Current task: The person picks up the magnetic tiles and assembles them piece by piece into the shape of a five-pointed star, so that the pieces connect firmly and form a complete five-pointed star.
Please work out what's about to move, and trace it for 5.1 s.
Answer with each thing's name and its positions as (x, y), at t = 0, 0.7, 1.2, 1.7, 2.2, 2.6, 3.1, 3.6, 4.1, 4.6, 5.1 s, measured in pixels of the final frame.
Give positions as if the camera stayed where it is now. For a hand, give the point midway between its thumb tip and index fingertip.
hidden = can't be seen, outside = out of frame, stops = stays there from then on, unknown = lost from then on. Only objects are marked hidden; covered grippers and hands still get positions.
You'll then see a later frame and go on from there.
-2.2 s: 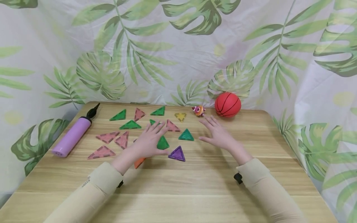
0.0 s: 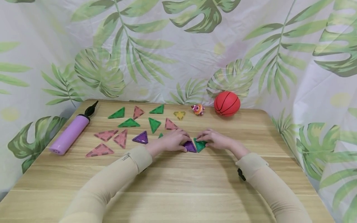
purple triangle tile: (190, 147) (195, 146) (195, 146) (195, 146) (195, 146) (195, 146) (195, 146) (195, 146) (195, 146) (195, 146) (197, 149)
yellow triangle tile: (180, 115) (180, 115) (181, 115) (181, 116) (180, 118) (181, 121) (182, 135) (186, 142) (186, 142) (186, 142) (187, 146)
left hand: (183, 145) (177, 128) (175, 120) (176, 120) (174, 120) (175, 122) (177, 136) (180, 143) (172, 138) (150, 135) (140, 135)

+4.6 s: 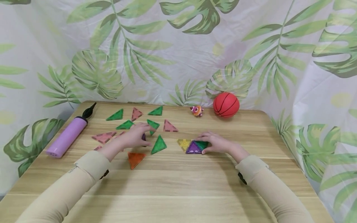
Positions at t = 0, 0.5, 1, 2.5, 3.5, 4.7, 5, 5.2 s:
purple triangle tile: (143, 138) (142, 140) (142, 140) (166, 126) (196, 127) (200, 136) stops
left hand: (148, 137) (138, 137) (138, 138) (160, 117) (189, 120) (189, 127) (184, 125) (179, 127)
right hand: (192, 145) (194, 147) (200, 141) (200, 145) stops

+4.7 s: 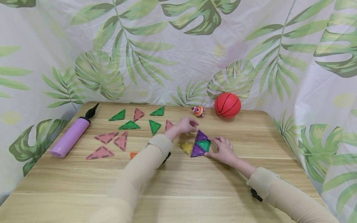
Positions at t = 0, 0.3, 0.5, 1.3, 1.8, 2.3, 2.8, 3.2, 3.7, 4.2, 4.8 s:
orange triangle tile: (133, 155) (133, 155) (133, 155) (133, 155) (138, 158) (138, 157) (141, 154) (153, 139) (171, 128) (181, 133) (186, 140)
left hand: (191, 127) (185, 125) (180, 128) (141, 150) (134, 159) (134, 157) (140, 148) (152, 134) (166, 123) (177, 127) (181, 134)

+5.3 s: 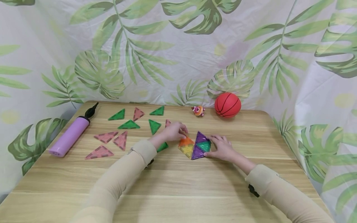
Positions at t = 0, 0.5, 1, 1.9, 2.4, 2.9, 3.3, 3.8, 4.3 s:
green triangle tile: (154, 126) (154, 127) (154, 128) (155, 128) (154, 129) (153, 130) (154, 132) (154, 133) (155, 135)
left hand: (180, 135) (165, 132) (149, 129) (148, 126) (147, 128) (146, 130) (146, 133) (143, 130) (147, 133)
right hand: (199, 145) (200, 147) (195, 146) (169, 141) (158, 144) (163, 146) (165, 146) (164, 145) (161, 142)

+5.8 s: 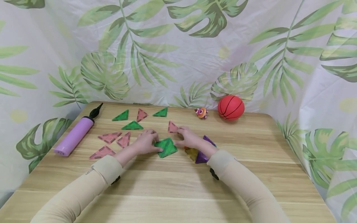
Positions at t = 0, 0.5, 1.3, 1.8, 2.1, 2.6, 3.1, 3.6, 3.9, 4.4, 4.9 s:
pink triangle tile: (173, 128) (174, 129) (179, 129) (181, 129) (181, 130) (181, 130) (181, 130) (181, 129) stops
green triangle tile: (162, 113) (162, 113) (163, 113) (163, 114) (163, 116) (161, 120) (162, 120) (162, 124) (162, 123) (167, 125) (173, 127)
left hand: (155, 146) (154, 143) (157, 115) (156, 117) (155, 120) (152, 121) (155, 121) (155, 122) (154, 121) (160, 122) (167, 124)
right hand: (168, 137) (170, 134) (176, 131) (178, 131) (179, 131) (178, 130) (177, 127) (175, 127) stops

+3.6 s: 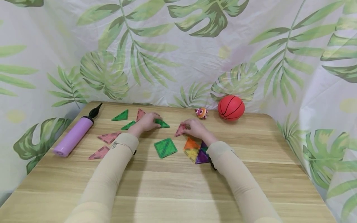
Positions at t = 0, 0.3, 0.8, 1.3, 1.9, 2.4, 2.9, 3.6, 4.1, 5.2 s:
green triangle tile: (162, 124) (162, 124) (167, 125) (173, 127) (179, 125) stops
pink triangle tile: (140, 114) (140, 114) (140, 114) (140, 114) (141, 115) (142, 116) (146, 117) (157, 122) (161, 126) (161, 127)
green triangle tile: (129, 126) (129, 126) (129, 126) (129, 126) (129, 126) (129, 126) (129, 126) (129, 126) (129, 126) (139, 127)
left hand: (155, 122) (154, 121) (159, 123) (166, 124) (151, 117) (140, 119) (142, 122) (150, 126) (153, 130) (130, 124)
right hand: (175, 127) (176, 127) (175, 126) (174, 125) (178, 126) (179, 126) (179, 125) (179, 125) (179, 125) (157, 134)

